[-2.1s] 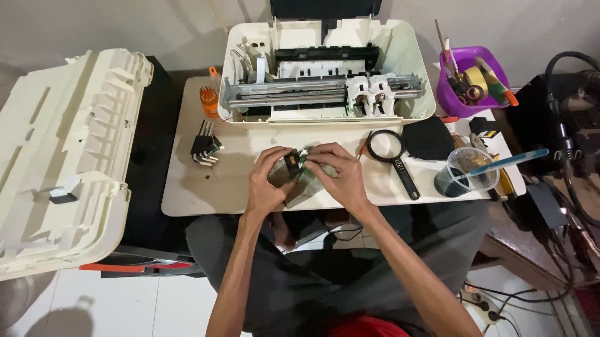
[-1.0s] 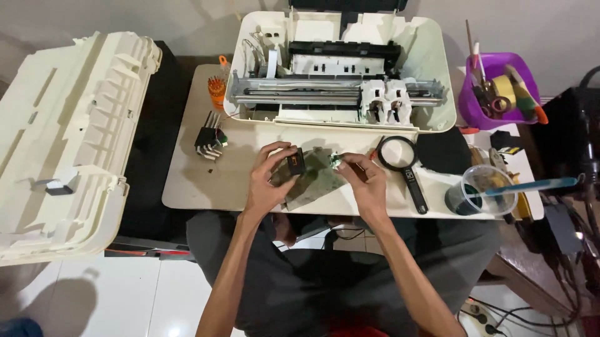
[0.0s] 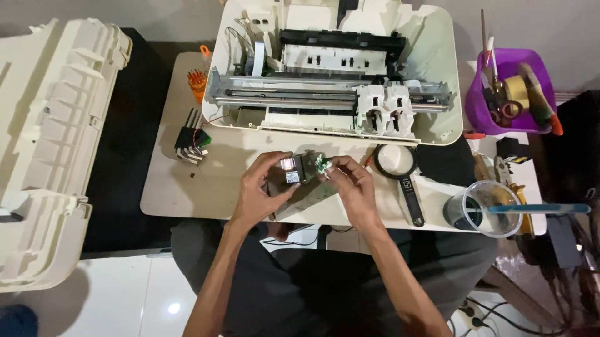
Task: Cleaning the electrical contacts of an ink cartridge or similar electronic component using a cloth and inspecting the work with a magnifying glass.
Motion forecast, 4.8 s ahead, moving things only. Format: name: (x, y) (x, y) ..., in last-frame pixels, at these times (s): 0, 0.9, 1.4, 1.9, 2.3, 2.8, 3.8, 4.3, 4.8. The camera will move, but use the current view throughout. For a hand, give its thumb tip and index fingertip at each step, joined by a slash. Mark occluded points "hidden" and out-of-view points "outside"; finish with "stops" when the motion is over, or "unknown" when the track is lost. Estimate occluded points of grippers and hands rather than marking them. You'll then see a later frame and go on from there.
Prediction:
black ink cartridge with magenta top: (292, 169) (295, 170) (298, 176) (290, 181) (296, 181) (292, 178) (295, 183) stops
ink-stained white tissue wad: (323, 165) (318, 165) (301, 169) (297, 173) (327, 164) (290, 182) (328, 174) (330, 172) (353, 167)
left hand: (297, 187)/(289, 155) (301, 182)/(289, 145) (294, 182)/(295, 161) (292, 184)/(298, 168) (293, 186)/(292, 168) (290, 187)/(293, 169) (289, 183)/(291, 169) (293, 185)/(286, 172) (292, 186)/(291, 170)
right hand: (327, 166)/(325, 164) (326, 170)/(327, 166) (310, 174)/(305, 165) (307, 175)/(301, 172) (335, 168)/(333, 159) (305, 185)/(295, 182) (335, 179)/(334, 175) (341, 176)/(335, 170) (368, 179)/(366, 166)

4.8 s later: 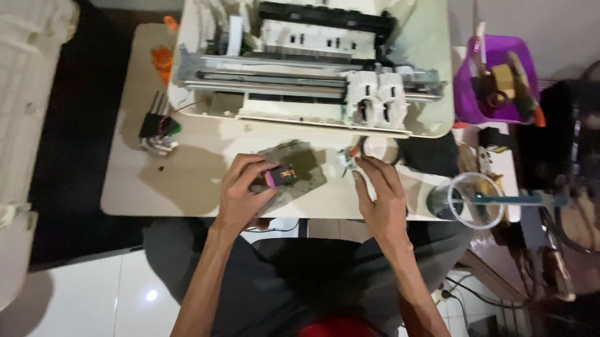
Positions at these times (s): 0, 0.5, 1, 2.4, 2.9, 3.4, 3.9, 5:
black magnifying glass: (382, 155) (385, 164) (371, 172) (316, 220) stops
right hand: (357, 172)/(356, 159) (387, 183)/(399, 168) (376, 193)/(387, 173) (341, 232)/(345, 217) stops

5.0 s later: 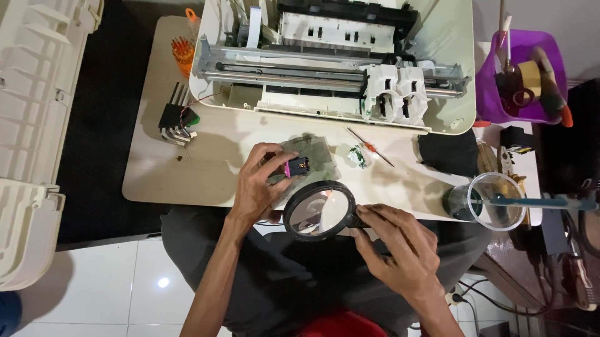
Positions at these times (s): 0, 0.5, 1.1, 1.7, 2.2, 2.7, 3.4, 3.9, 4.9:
black magnifying glass: (333, 213) (330, 213) (330, 213) (330, 212) (365, 175) (406, 168) (409, 155) stops
right hand: (356, 225)/(362, 215) (355, 225)/(361, 215) (355, 224)/(359, 214) (354, 221)/(360, 212) (380, 194)/(385, 178) (407, 182)/(410, 164) (371, 150)/(374, 143) (367, 152)/(370, 146) (344, 162)/(346, 154)

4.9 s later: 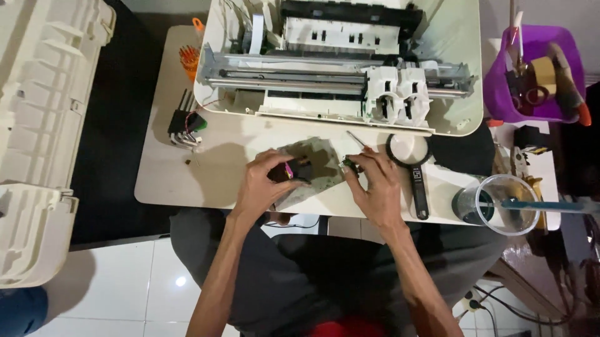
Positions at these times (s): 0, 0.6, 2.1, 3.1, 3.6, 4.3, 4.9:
black ink cartridge with magenta top: (294, 169) (291, 172) (291, 178) (284, 178) (280, 177) (285, 176) (285, 175)
ink-stained white tissue wad: (349, 165) (354, 165) (325, 168) (330, 166) (294, 174) (305, 164) (320, 163)
left hand: (303, 181)/(293, 157) (288, 181)/(290, 160) (289, 176)/(296, 166) (288, 201)/(296, 164) (284, 192)/(295, 167) (284, 190)/(291, 165) (290, 192)/(297, 161)
right hand: (347, 166)/(349, 158) (352, 168)/(353, 159) (328, 171)/(327, 162) (331, 169)/(332, 160) (300, 176)/(295, 171) (308, 167)/(302, 162) (324, 164)/(322, 159)

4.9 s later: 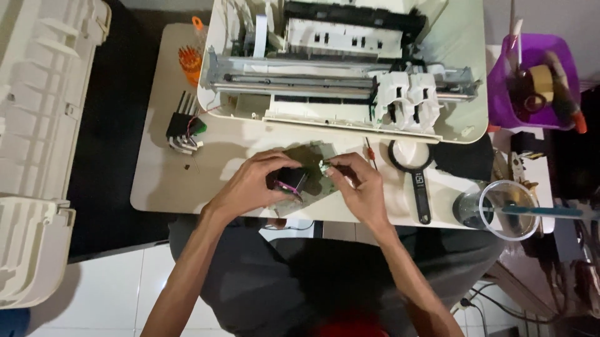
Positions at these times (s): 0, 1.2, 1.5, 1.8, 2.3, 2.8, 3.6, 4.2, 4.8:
black ink cartridge with magenta top: (291, 181) (307, 183) (312, 180) (307, 178) (298, 177) (297, 180) (306, 172) stops
ink-stained white tissue wad: (324, 168) (325, 167) (332, 165) (337, 166) (321, 163) (317, 167) (327, 163) (323, 168) (331, 169)
left hand: (295, 198)/(302, 166) (300, 193)/(303, 161) (302, 191)/(309, 158) (305, 190)/(311, 158) (302, 191)/(309, 160) (302, 192)/(303, 167) (317, 166)/(321, 156) (323, 169)/(318, 160) (323, 169)/(325, 148)
right hand: (330, 169)/(327, 164) (327, 170)/(325, 164) (338, 162)/(332, 156) (337, 167)/(337, 157) (324, 174)/(331, 157) (323, 171)/(326, 160) (337, 168)/(339, 158) (330, 175)/(333, 161) (327, 176)/(332, 170)

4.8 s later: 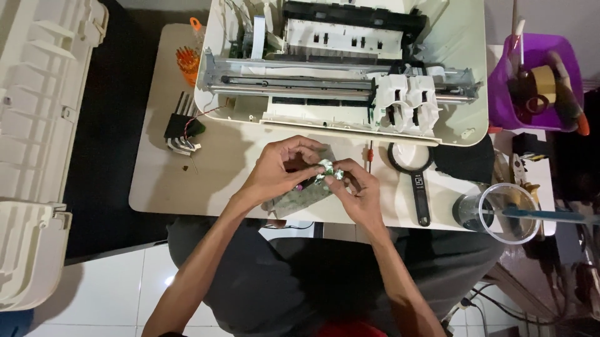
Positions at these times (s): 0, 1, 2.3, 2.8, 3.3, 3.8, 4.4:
left hand: (321, 170)/(323, 149) (324, 172)/(318, 163) (319, 161)/(318, 153) (327, 170)/(330, 153) (322, 185)/(323, 157) (297, 194)/(308, 167) (306, 182)/(314, 155)
right hand: (326, 177)/(330, 171) (339, 168)/(335, 165) (342, 166)/(346, 156) (332, 170)/(337, 165) (334, 168)/(336, 160) (334, 169)/(332, 166) (334, 169)/(335, 165)

